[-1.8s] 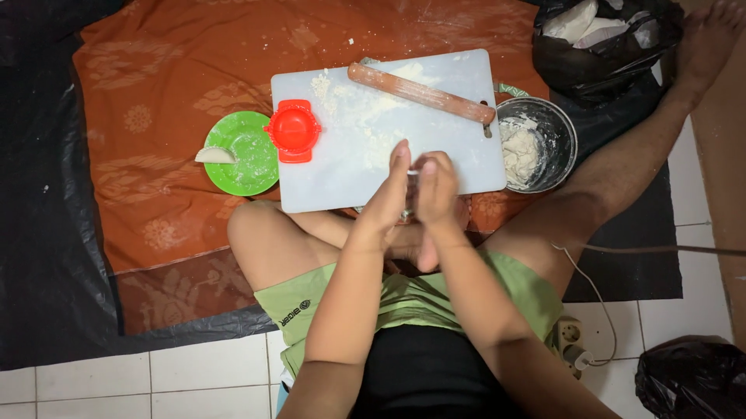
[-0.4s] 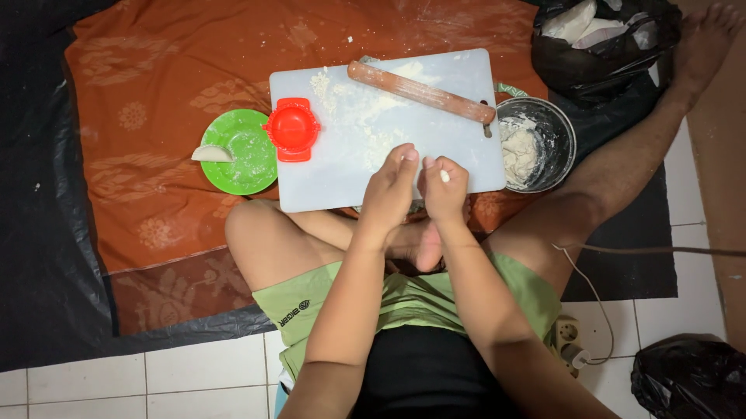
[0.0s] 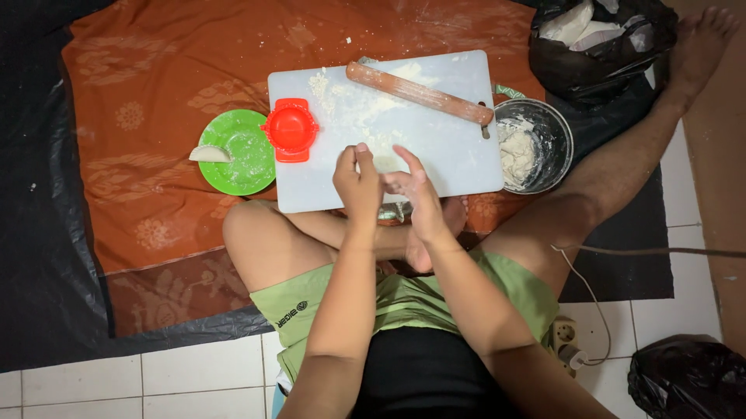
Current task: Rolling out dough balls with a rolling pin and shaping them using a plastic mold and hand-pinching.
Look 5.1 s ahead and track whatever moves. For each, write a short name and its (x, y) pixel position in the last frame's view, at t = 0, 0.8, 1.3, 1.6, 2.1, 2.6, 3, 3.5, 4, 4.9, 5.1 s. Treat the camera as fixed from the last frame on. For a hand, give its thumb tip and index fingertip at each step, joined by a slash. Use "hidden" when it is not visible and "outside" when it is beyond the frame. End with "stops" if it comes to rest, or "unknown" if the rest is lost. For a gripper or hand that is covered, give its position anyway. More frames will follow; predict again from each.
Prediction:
small white dough ball: (439, 175) (433, 172) (432, 173) (432, 174) (431, 175) (368, 164) (370, 167) (373, 171) (376, 175) (382, 160) (377, 172)
left hand: (361, 148)/(371, 163) (406, 147)/(407, 145) (363, 144)/(369, 160) (375, 141)/(387, 156) (401, 147)/(396, 148) (347, 143)/(366, 154) (385, 141)/(395, 154) (419, 151)/(411, 146) (360, 145)/(371, 169) (392, 151)/(391, 144) (366, 146)/(375, 165)
right hand: (427, 173)/(398, 148) (412, 157)/(421, 176) (422, 171)/(395, 147) (415, 185)/(387, 168) (404, 167)/(419, 181) (434, 174)/(394, 145) (418, 188)/(392, 163) (435, 150)/(424, 160) (426, 175)/(400, 168) (434, 164)/(409, 136) (429, 170)/(397, 158)

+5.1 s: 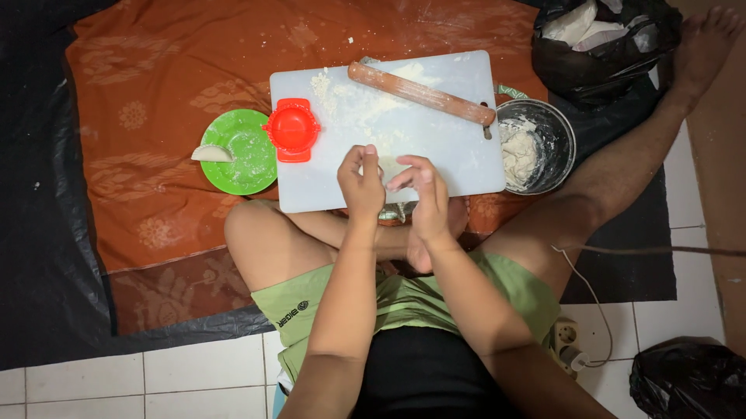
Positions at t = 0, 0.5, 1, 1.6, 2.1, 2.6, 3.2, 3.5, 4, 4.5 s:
small white dough ball: (379, 172) (430, 177) (374, 162) hidden hidden hidden (425, 169) (366, 170) (390, 166) (416, 161)
left hand: (368, 147)/(377, 166) (408, 145)/(410, 144) (380, 148)/(382, 146) (382, 133)/(393, 140) (416, 158)/(416, 142) (370, 143)/(387, 163) (416, 156)/(418, 145) (345, 147)/(365, 158) (401, 146)/(388, 151) (405, 148)/(401, 150)
right hand: (431, 171)/(398, 159) (412, 162)/(419, 181) (424, 169)/(404, 139) (411, 172)/(399, 177) (437, 160)/(417, 142) (412, 189)/(386, 164) (450, 149)/(427, 144) (421, 172)/(388, 149) (420, 165)/(399, 174) (408, 164)/(405, 186)

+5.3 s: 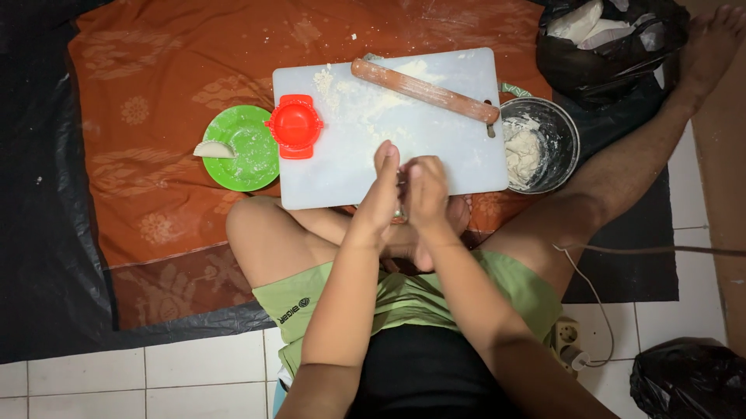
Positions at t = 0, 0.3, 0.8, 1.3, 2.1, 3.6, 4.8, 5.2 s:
small white dough ball: (428, 178) (431, 185) (377, 170) (443, 175) (372, 168) hidden (441, 168) (429, 166)
left hand: (388, 144)/(383, 143) (410, 151)/(406, 147) (367, 146)/(379, 165) (425, 157)/(413, 160) (383, 149)/(386, 162) (421, 151)/(414, 149) (401, 152)/(412, 140) (418, 156)/(420, 145)
right hand: (418, 165)/(401, 173) (435, 155)/(432, 185) (436, 166)/(409, 149) (432, 159)/(430, 177) (436, 184)/(402, 161) (448, 152)/(434, 179) (430, 149)/(425, 162) (457, 146)/(443, 136)

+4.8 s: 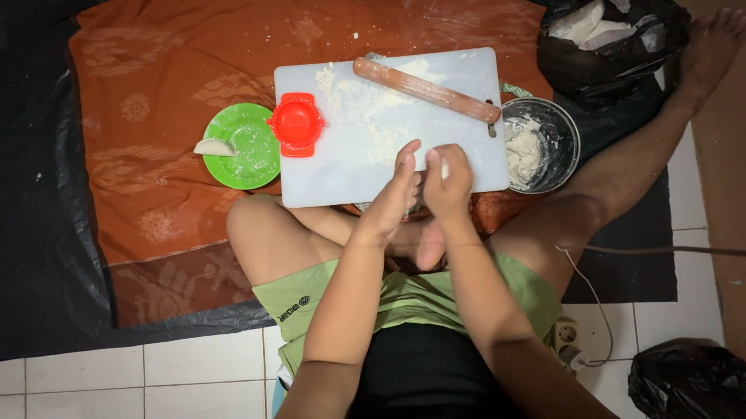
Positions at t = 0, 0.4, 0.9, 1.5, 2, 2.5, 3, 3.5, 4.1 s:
small white dough ball: (444, 169) (432, 166) (431, 167) (430, 168) (392, 178) (429, 181) hidden hidden hidden
left hand: (404, 152)/(415, 140) (421, 156)/(423, 145) (370, 140)/(386, 158) (425, 155)/(424, 141) (381, 147)/(393, 171) (401, 144)/(404, 155) (358, 148)/(373, 158) (373, 134)/(387, 146) (389, 156)/(389, 151)
right hand: (433, 149)/(428, 162) (460, 147)/(446, 137) (427, 190)/(397, 162) (457, 143)/(432, 148) (438, 185)/(407, 160) (410, 172)/(419, 181) (421, 166)/(402, 144) (407, 174)/(394, 177) (414, 163)/(399, 143)

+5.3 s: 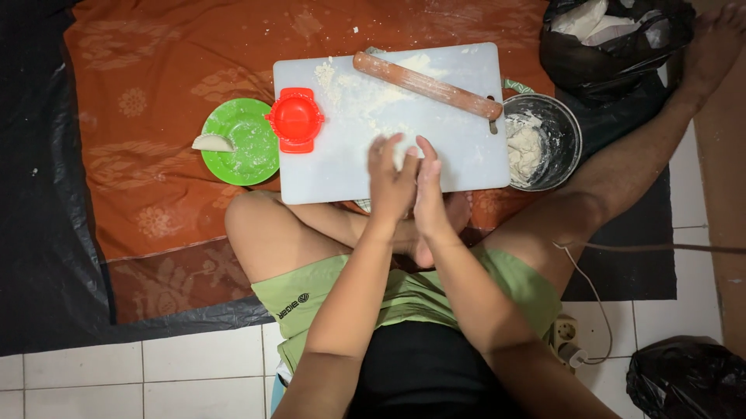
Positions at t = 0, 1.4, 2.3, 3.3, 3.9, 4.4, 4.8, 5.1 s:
small white dough ball: hidden (378, 169) (424, 160) (450, 169) (378, 171) (444, 167) (406, 168) (374, 168)
left hand: (414, 151)/(402, 135) (368, 148)/(378, 157) (413, 150)/(416, 142) (401, 144)/(411, 142) (360, 140)/(378, 161) (416, 145)/(420, 149) (412, 151)/(408, 137) (350, 146)/(374, 153)
right hand: (440, 160)/(423, 136) (417, 170)/(402, 148) (440, 141)/(429, 135) (431, 153)/(450, 156) (436, 177)/(406, 158) (424, 151)/(431, 168) (443, 152)/(420, 131) (442, 162)/(413, 152)

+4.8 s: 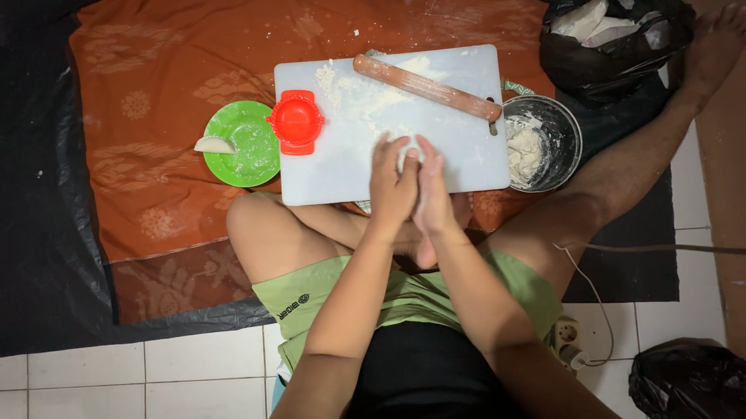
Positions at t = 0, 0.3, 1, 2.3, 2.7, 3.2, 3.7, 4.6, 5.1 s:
small white dough ball: (407, 170) (375, 171) (434, 174) hidden (354, 169) (438, 176) (376, 164) (449, 169) (387, 167)
left hand: (413, 153)/(409, 140) (351, 148)/(375, 156) (415, 151)/(414, 140) (426, 160)/(426, 136) (365, 145)/(367, 164) (426, 160)/(417, 158) (385, 151)/(383, 149) (404, 145)/(402, 143) (375, 142)/(387, 162)
right hand: (444, 155)/(421, 134) (443, 165)/(414, 155) (453, 146)/(439, 162) (457, 155)/(426, 152) (434, 171)/(403, 158) (445, 156)/(436, 187) (435, 172)/(406, 139) (430, 156)/(456, 159) (440, 161)/(421, 148)

